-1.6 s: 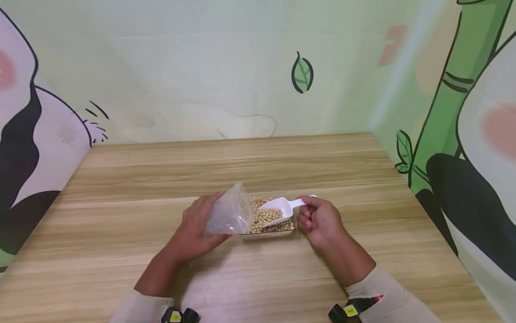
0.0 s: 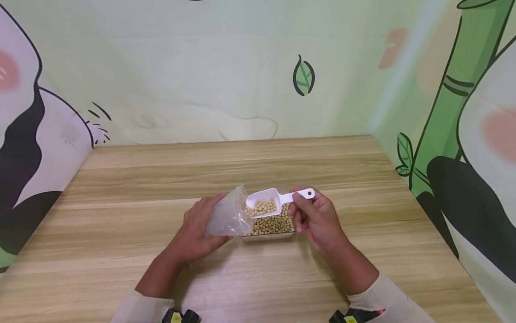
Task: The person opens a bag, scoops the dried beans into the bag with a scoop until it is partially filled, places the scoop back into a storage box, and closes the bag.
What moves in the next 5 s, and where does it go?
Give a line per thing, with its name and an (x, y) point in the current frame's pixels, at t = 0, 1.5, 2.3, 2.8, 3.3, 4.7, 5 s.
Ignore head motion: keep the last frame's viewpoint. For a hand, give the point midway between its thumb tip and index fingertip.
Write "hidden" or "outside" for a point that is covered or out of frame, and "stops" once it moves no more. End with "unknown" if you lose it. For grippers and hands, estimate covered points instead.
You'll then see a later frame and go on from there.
white plastic scoop: (274, 200) (293, 203) (290, 207) (289, 208) (289, 209) (284, 201) (281, 199)
right hand: (287, 191) (290, 197) (288, 198) (291, 199) (296, 197) (300, 192) (297, 191)

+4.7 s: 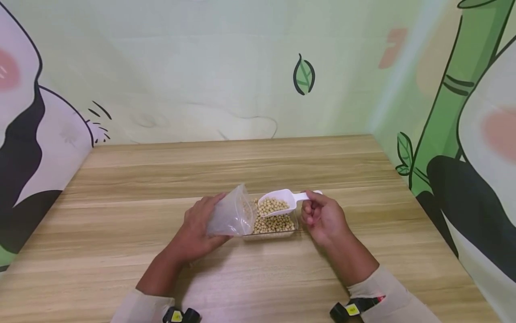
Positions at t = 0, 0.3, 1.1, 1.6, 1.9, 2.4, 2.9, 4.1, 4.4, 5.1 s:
white plastic scoop: (285, 200) (282, 198) (273, 202) (275, 200) (276, 198) (286, 193) (293, 199) (289, 206) stops
right hand: (300, 191) (297, 190) (285, 192) (286, 192) (288, 190) (298, 185) (296, 191) (289, 196) (291, 195) (297, 195)

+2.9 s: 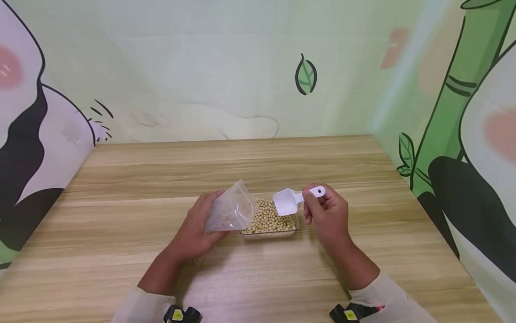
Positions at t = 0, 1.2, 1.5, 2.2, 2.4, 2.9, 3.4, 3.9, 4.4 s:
white plastic scoop: (294, 199) (290, 206) (289, 205) (288, 206) (287, 206) (287, 204) (286, 204) (286, 196) (277, 198)

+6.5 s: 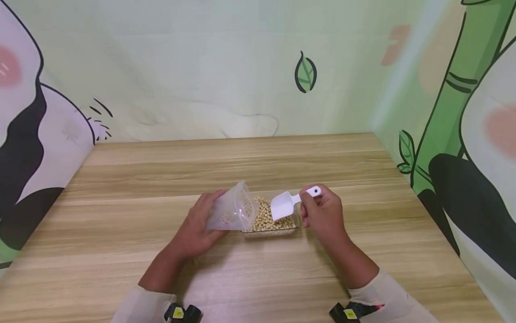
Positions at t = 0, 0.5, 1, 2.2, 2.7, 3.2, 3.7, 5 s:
white plastic scoop: (291, 202) (288, 205) (286, 206) (283, 200) (286, 196) (279, 197) (274, 199) (292, 200)

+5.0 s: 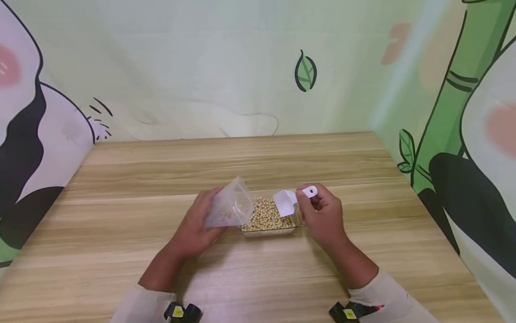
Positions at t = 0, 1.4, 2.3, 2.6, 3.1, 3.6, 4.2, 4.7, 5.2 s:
white plastic scoop: (292, 199) (288, 204) (284, 205) (281, 204) (286, 198) (286, 191) (275, 195) stops
right hand: (292, 191) (294, 193) (295, 195) (296, 194) (300, 188) (302, 184) (289, 186) (286, 190) (291, 187)

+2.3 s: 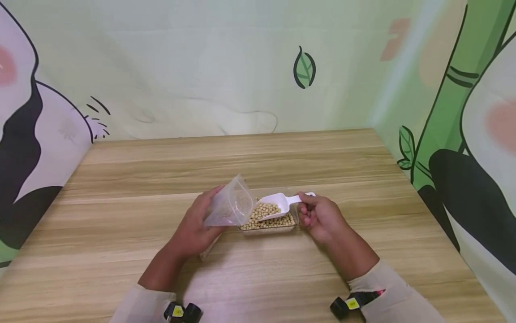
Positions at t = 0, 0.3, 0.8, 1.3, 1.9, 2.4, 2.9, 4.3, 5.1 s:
white plastic scoop: (284, 203) (281, 202) (285, 196) (285, 189) (274, 194) (272, 196) (274, 193) (284, 198) (286, 200)
right hand: (295, 193) (296, 192) (299, 186) (301, 182) (289, 184) (284, 188) (290, 186) (279, 198) (285, 194)

